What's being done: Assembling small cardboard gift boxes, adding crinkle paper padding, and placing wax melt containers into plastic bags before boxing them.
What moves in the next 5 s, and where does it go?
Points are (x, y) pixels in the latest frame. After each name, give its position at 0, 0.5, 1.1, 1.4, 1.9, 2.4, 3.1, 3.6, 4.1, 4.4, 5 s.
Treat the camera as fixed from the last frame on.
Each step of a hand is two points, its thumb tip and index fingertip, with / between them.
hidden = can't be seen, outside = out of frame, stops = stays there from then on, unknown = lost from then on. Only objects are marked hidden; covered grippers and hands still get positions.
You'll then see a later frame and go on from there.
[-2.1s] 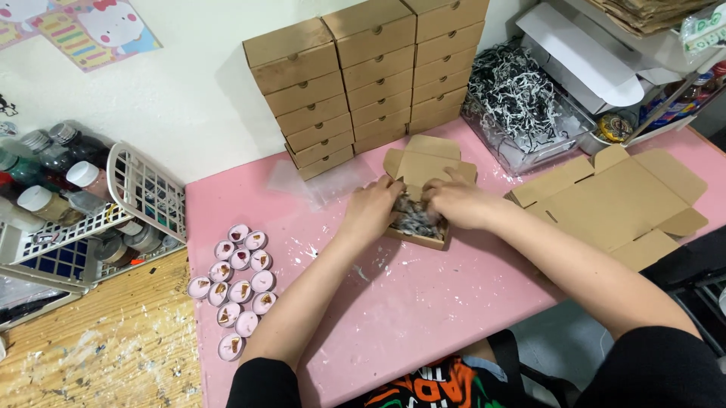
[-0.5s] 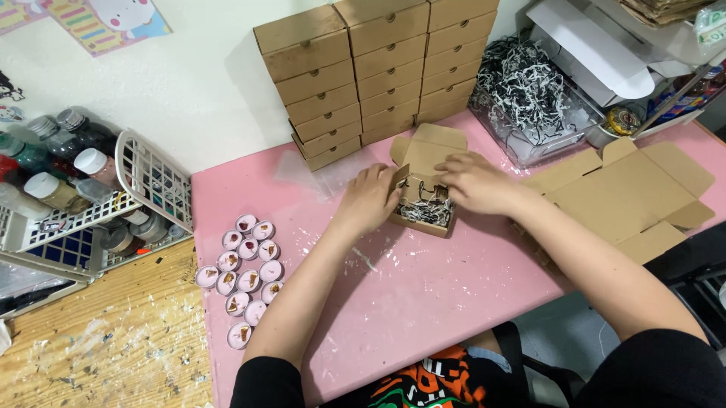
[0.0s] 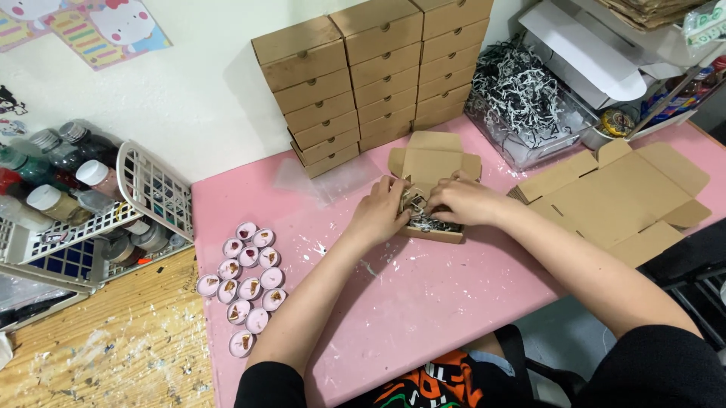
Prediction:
brown cardboard gift box: (436, 205) (427, 189) stops
clump of black and white crinkle paper: (431, 219) (419, 200) (411, 206) stops
small clear plastic bag: hidden (344, 176) (375, 162) (375, 171) (381, 193) (376, 189) (369, 202) (321, 191) (281, 164) (279, 164) (331, 188)
round pink wax melt container: (264, 238) (264, 238) (264, 238) (264, 238) (264, 238) (264, 238) (264, 238) (263, 240) (261, 243) (261, 241) (318, 166)
left hand: (408, 214)/(407, 185) (354, 190)/(355, 190) (366, 172)/(363, 174) (375, 184)/(360, 184) (372, 196)/(363, 195) (384, 199)/(385, 158) (369, 195)/(362, 189) (312, 178)/(306, 175) (273, 174)/(269, 166) (274, 175)/(269, 164) (325, 205)/(326, 195)
right hand: (437, 221)/(432, 215) (437, 227)/(431, 200) (391, 173)/(401, 133) (394, 185)/(399, 148) (400, 188)/(403, 171) (393, 201)/(391, 191) (389, 210)/(380, 172) (369, 220)/(362, 215) (273, 254)/(263, 228) (266, 254)/(257, 231) (338, 173)/(320, 145)

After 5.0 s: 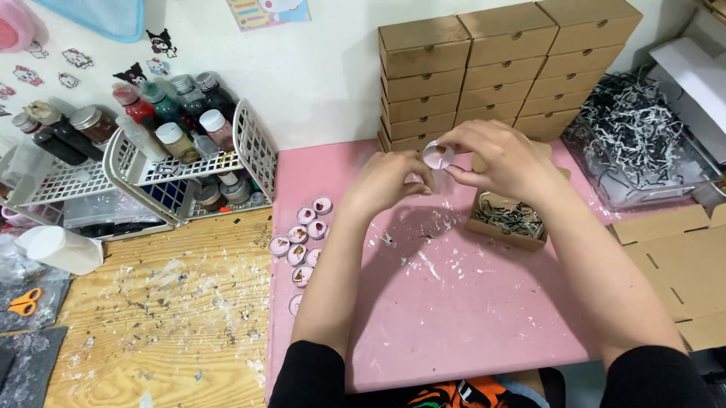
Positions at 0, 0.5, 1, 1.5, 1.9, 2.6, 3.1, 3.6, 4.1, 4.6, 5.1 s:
brown cardboard gift box: (509, 213) (509, 213) (509, 213) (509, 213) (509, 213) (516, 206) (514, 209) (512, 208) (512, 206) (519, 202) (505, 196)
small clear plastic bag: (436, 179) (448, 191) (449, 195) (448, 193) (466, 174) (531, 201) (527, 202) (539, 196) stops
round pink wax melt container: (438, 155) (444, 174) (446, 177) (446, 198) (469, 190) (553, 209) (544, 211) (559, 200) stops
left hand: (425, 195)/(429, 185) (429, 195)/(433, 189) (437, 199)/(438, 189) (444, 188)/(437, 179) (450, 156)/(448, 151) (494, 234)/(474, 168) (501, 242)/(480, 173) (503, 247)/(487, 182) (497, 244)/(484, 178) (505, 234)/(464, 171) (494, 221)/(466, 171)
right hand: (452, 167)/(443, 135) (453, 178)/(437, 160) (447, 175)/(436, 163) (450, 174)/(444, 165) (470, 193)/(460, 183) (533, 203)/(529, 191) (521, 223)/(552, 182) (546, 203)/(541, 202) (548, 199)/(547, 186) (552, 195)/(577, 183) (531, 202)/(537, 188)

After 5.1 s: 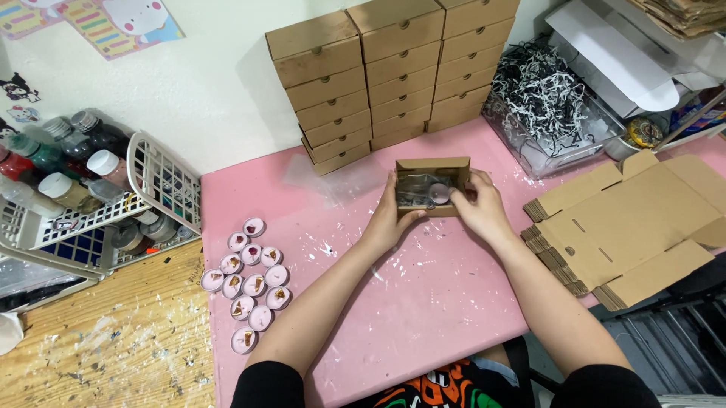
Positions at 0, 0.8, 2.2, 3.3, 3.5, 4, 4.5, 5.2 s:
brown cardboard gift box: (431, 188) (439, 190) (431, 187) (432, 187) (430, 187) (429, 185) (426, 183) (430, 173)
small clear plastic bag: (424, 190) (424, 190) (435, 206) hidden hidden hidden hidden hidden
round pink wax melt container: (439, 194) (439, 194) (454, 204) hidden hidden hidden hidden hidden
left hand: (425, 215)/(389, 170) (434, 232)/(384, 163) (435, 238)/(390, 168) (418, 210)/(391, 165) (418, 210)/(389, 161) (414, 205)/(396, 163) (407, 193)/(395, 164) (402, 195)/(397, 162)
right hand: (455, 190)/(458, 175) (475, 173)/(487, 166) (465, 195)/(466, 148) (455, 203)/(464, 155) (453, 193)/(455, 161) (448, 196)/(451, 163) (451, 188)/(449, 169) (454, 183)/(458, 161)

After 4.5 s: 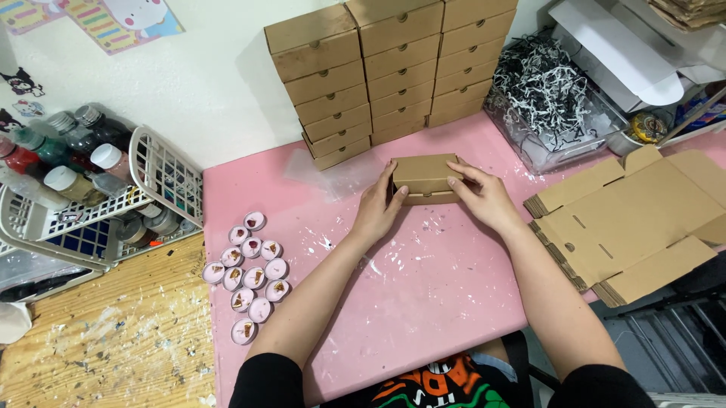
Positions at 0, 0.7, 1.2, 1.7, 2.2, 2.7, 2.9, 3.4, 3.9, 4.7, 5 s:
brown cardboard gift box: (425, 179) (430, 169) (436, 171) (472, 131) (467, 123) stops
brown cardboard gift box: (633, 218) (633, 218) (633, 218) (633, 218) (633, 218) (651, 224) (656, 222) (594, 221) (436, 229) (388, 222) (388, 222)
pile of clear plastic bags: (330, 173) (330, 173) (330, 173) (330, 173) (330, 173) (330, 173) (330, 173) (330, 173) (312, 170) (297, 174) (293, 174)
left hand: (405, 189)/(394, 160) (401, 191)/(396, 158) (400, 194)/(388, 168) (389, 191)/(372, 171) (403, 190)/(391, 163) (510, 225)/(510, 210) (545, 223)/(545, 199) (511, 193)/(517, 149) (327, 181)/(300, 166) (309, 182)/(288, 166) (278, 182)/(251, 174)
right hand: (450, 184)/(448, 165) (453, 179)/(458, 157) (439, 199)/(432, 179) (441, 168)/(453, 137) (461, 158)/(477, 122) (556, 201)/(564, 192) (565, 193)/(568, 184) (585, 183)/(576, 178) (402, 249)/(402, 241) (348, 194)/(349, 190) (338, 203)/(324, 189)

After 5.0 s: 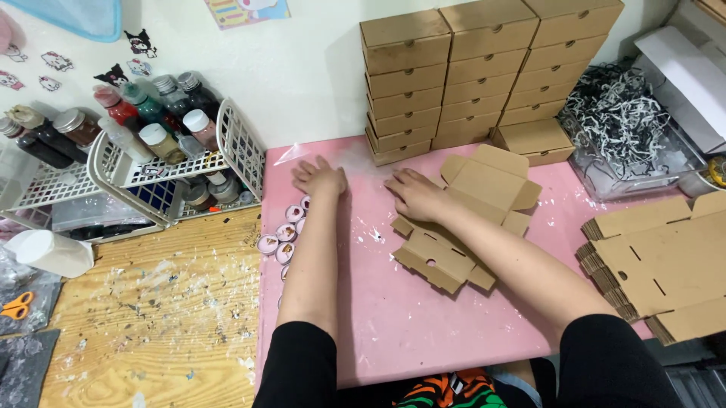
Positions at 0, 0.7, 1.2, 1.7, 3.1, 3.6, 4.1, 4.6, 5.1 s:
brown cardboard gift box: (467, 219) (467, 219) (467, 219) (467, 219) (467, 219) (464, 218) (479, 207) (533, 208) (520, 230)
pile of clear plastic bags: (354, 162) (373, 172) (379, 173) (385, 165) (387, 159) (392, 164) (382, 164) stops
left hand: (339, 168)/(314, 156) (379, 182)/(359, 163) (387, 182)/(356, 163) (382, 168)/(362, 147) (376, 145)/(372, 148) (381, 159)/(362, 144) (434, 202)/(416, 170) (452, 223)/(476, 162) (469, 290)/(490, 235)
right hand: (398, 197)/(386, 181) (403, 205)/(392, 182) (401, 204)/(387, 179) (400, 194)/(396, 166) (398, 185)/(391, 161) (462, 175)/(469, 147) (524, 176)/(526, 168) (577, 158)/(575, 150) (542, 172)/(535, 168)

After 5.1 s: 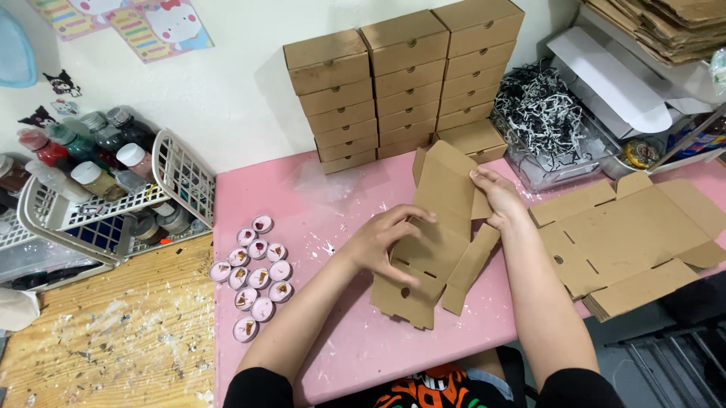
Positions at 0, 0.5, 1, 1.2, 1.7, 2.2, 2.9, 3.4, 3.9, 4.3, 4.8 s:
brown cardboard gift box: (437, 232) (404, 189) (422, 203) (432, 209) (436, 206) (420, 190) (423, 200) (434, 207) (458, 208) stops
clump of black and white crinkle paper: hidden hidden hidden hidden hidden hidden hidden hidden (569, 126) (574, 128) (516, 94)
left hand: (410, 295)/(422, 240) (340, 193)/(347, 193) (388, 195)/(388, 183) (405, 214)/(395, 178) (407, 220)/(406, 203) (408, 221)/(404, 206) (402, 227)/(375, 190) (410, 221)/(396, 192) (469, 180)/(458, 147) (566, 155)/(569, 102) (516, 106)/(523, 96)
right hand: (474, 172)/(468, 169) (474, 194)/(457, 148) (465, 219)/(465, 160) (456, 206)/(459, 176) (487, 190)/(457, 176) (454, 218)/(470, 175) (435, 222)/(452, 184) (457, 207)/(461, 187) (567, 147)/(571, 111) (574, 135)/(575, 118) (575, 143)/(576, 130)

